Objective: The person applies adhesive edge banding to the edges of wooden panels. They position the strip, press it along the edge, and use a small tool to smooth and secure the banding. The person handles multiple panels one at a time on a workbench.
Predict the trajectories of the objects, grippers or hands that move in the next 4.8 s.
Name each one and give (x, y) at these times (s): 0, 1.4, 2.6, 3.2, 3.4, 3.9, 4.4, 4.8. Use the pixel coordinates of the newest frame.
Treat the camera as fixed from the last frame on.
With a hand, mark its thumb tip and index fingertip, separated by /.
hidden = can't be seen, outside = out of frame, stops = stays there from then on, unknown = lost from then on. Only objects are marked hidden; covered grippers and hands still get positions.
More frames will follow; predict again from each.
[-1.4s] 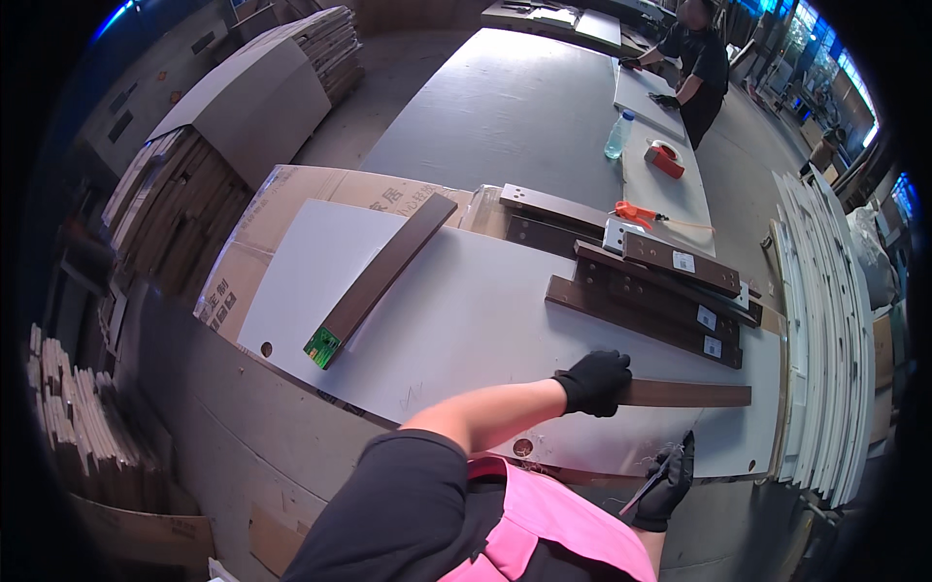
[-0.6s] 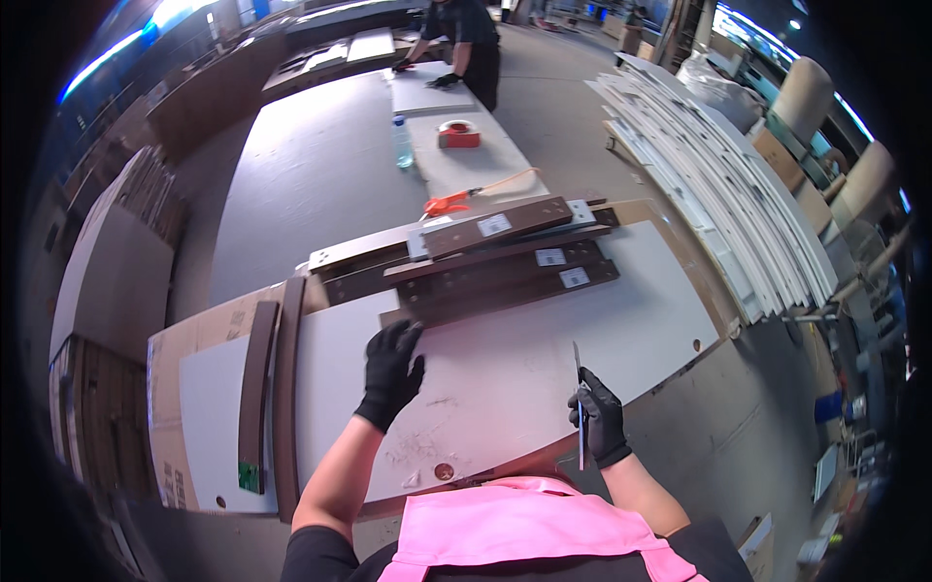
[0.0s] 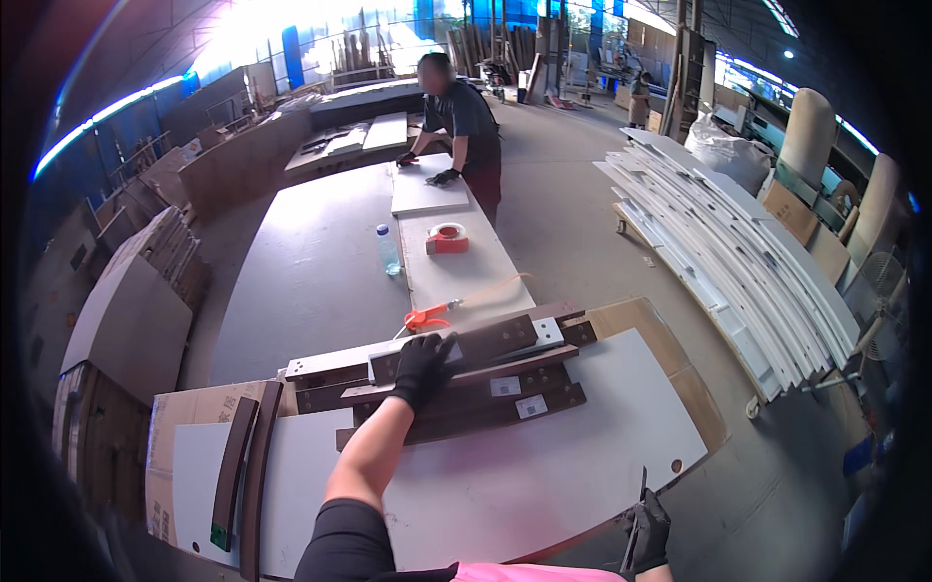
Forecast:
flat metal scraper blade: (636, 521) (563, 459) (543, 476) (468, 523) (554, 489) (603, 469) (584, 464) (585, 448)
medium brown plank with label: (469, 346) (464, 474) (531, 455) (532, 455) (533, 455) (418, 478) (475, 479) (486, 477)
left hand: (451, 367)/(454, 338) (455, 498)/(459, 466) (471, 472)/(490, 462) (475, 466)/(483, 465) (494, 472)/(498, 458) (449, 491)/(399, 462) (480, 504)/(469, 478) (454, 505)/(455, 471)
right hand: (639, 506)/(643, 488) (569, 466)/(548, 453) (551, 480)/(528, 464) (475, 519)/(454, 511) (552, 500)/(540, 483) (599, 471)/(596, 452) (588, 475)/(581, 456) (583, 455)/(568, 443)

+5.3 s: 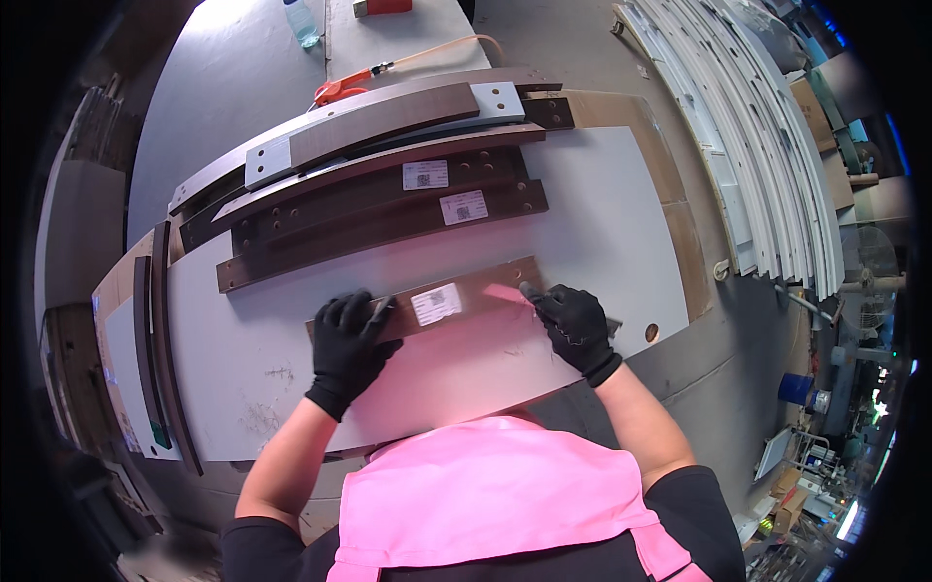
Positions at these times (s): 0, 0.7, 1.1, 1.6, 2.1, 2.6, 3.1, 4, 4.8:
flat metal scraper blade: (539, 304) (448, 338) (414, 362) (557, 340) (560, 267) (555, 292) (523, 310) (589, 369) (538, 320)
medium brown plank with label: (427, 306) (473, 296) (472, 296) (420, 301) (415, 302) (416, 302) (452, 298) (451, 286) (381, 326)
left hand: (391, 343)/(389, 301) (390, 304)/(397, 296) (397, 307)/(403, 285) (351, 316)/(357, 294) (411, 334)/(409, 287) (409, 332)/(412, 285) (394, 294)/(408, 283) (431, 326)/(446, 280) (398, 352)/(403, 302)
right hand: (543, 312)/(519, 287) (455, 344)/(429, 323) (425, 373)/(398, 359) (552, 327)/(548, 294) (561, 277)/(547, 261) (559, 297)/(536, 282) (524, 311)/(513, 296) (578, 352)/(564, 318) (540, 326)/(533, 315)

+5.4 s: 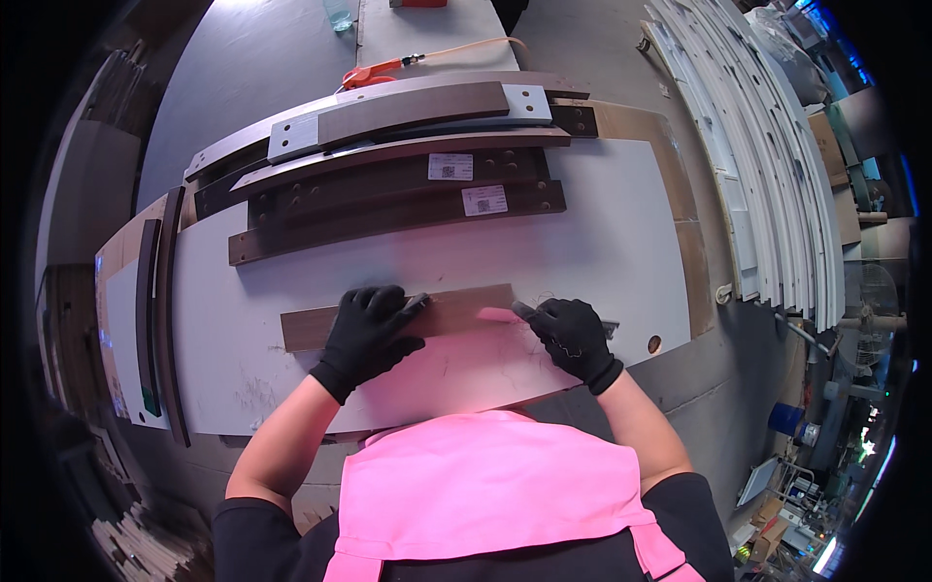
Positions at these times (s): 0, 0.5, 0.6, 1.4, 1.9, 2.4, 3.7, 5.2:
flat metal scraper blade: (536, 319) (518, 312) (542, 309) (438, 334) (388, 367) (599, 343) (550, 259) (474, 312)
medium brown plank with label: (398, 317) (428, 309) (427, 305) (459, 296) (460, 295) (266, 310) (192, 344) (192, 344)
short brown plank with label: (412, 112) (412, 112) (412, 112) (412, 112) (412, 112) (412, 112) (409, 275) (453, 277)
left hand: (415, 342)/(424, 297) (436, 330)/(441, 285) (408, 338)/(414, 291) (406, 288)/(413, 284) (409, 288)/(416, 280) (275, 375)/(247, 337) (375, 308)/(382, 263) (414, 269)/(432, 265)
right hand: (539, 322)/(514, 301) (526, 316)/(518, 296) (535, 311)/(524, 285) (439, 341)/(418, 315) (413, 377)/(385, 359) (605, 304)/(603, 276) (554, 266)/(538, 249) (481, 322)/(466, 305)

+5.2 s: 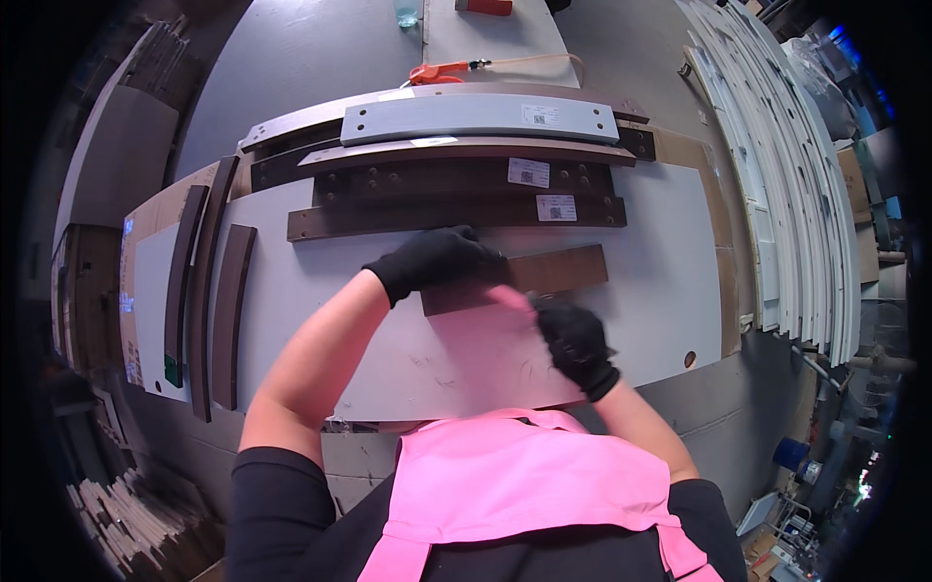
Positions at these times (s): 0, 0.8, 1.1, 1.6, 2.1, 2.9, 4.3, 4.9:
flat metal scraper blade: (536, 313) (513, 341) (600, 356) (601, 345) (613, 334) (603, 322) (572, 310) (434, 339)
short brown plank with label: (515, 278) (516, 278) (504, 299) (394, 289) (426, 284) (435, 283) (532, 283) (535, 284)
left hand: (479, 266)/(495, 265) (487, 276)/(503, 259) (519, 319)/(522, 256) (402, 318)/(362, 284) (477, 315)/(479, 267) (426, 304)/(426, 261) (464, 314)/(479, 273) (466, 268)/(485, 265)
right hand: (541, 322)/(529, 305) (509, 360)/(494, 333) (593, 348)/(591, 318) (599, 298)/(592, 270) (614, 311)/(610, 286) (603, 306)/(597, 285) (572, 316)/(561, 289) (437, 341)/(419, 324)

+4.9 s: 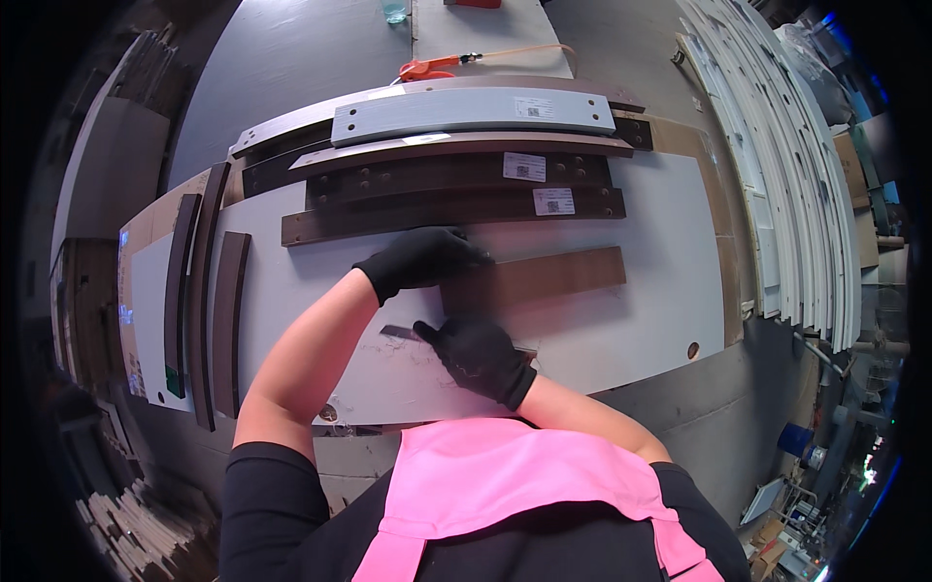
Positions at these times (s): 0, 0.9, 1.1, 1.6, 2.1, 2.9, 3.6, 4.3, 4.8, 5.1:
flat metal scraper blade: (434, 339) (611, 272) (602, 267) (592, 245) (586, 294) (491, 322) (600, 347) (610, 337) (621, 327) (573, 268)
short brown plank with label: (534, 279) (520, 271) (515, 266) (506, 262) (525, 268) (506, 279) (485, 300) (387, 285) (434, 266) (433, 259)
left hand: (464, 266)/(483, 262) (438, 318)/(444, 269) (431, 314)/(441, 268) (448, 298)/(471, 264) (469, 304)/(491, 269) (474, 271)/(493, 267) (483, 330)/(484, 276) (442, 312)/(459, 264) (540, 306)/(546, 267) (430, 303)/(430, 257)
right hand: (437, 342)/(418, 325) (609, 276)/(610, 252) (604, 279)/(600, 254) (591, 251)/(573, 242) (586, 298)/(571, 270) (475, 320)/(455, 293) (593, 339)/(598, 309) (609, 327)/(612, 302) (618, 321)/(620, 297) (579, 278)/(565, 259)

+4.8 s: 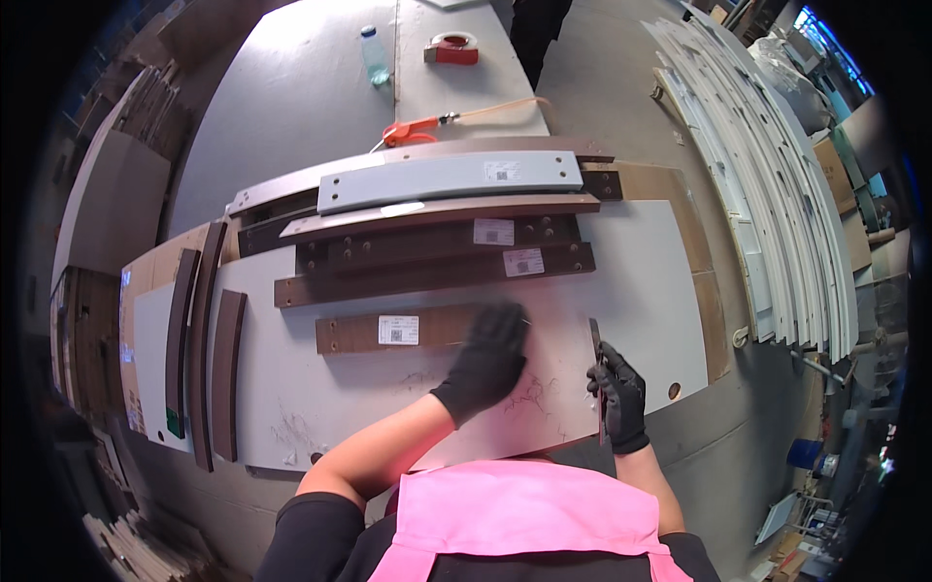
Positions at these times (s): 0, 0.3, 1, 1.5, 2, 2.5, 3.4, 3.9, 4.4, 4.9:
flat metal scraper blade: (599, 375) (547, 323) (538, 340) (516, 353) (474, 366) (427, 409) (603, 391) (599, 401) (598, 399) (605, 322)
short brown plank with label: (411, 329) (405, 327) (453, 328) (478, 335) (469, 339) (472, 337) (205, 375) stops
long brown plank with drilled holes: (440, 211) (440, 211) (440, 211) (440, 211) (440, 211) (440, 211) (440, 211) (440, 211) (428, 239) (420, 345)
left hand: (518, 360)/(522, 323) (412, 362)/(410, 319) (436, 358)/(448, 323) (440, 331)/(461, 323) (448, 326)/(469, 325) (450, 325)/(462, 322) (241, 382)/(219, 355) (433, 279)/(439, 253) (397, 256)/(404, 235) (394, 370)/(398, 333)
right hand: (595, 370)/(597, 346) (553, 332)/(539, 315) (538, 344)/(520, 316) (521, 363)/(502, 335) (479, 374)/(455, 349) (439, 422)/(416, 398) (610, 351)/(610, 327) (611, 369)/(610, 344) (613, 368)/(612, 344) (600, 326)/(587, 305)

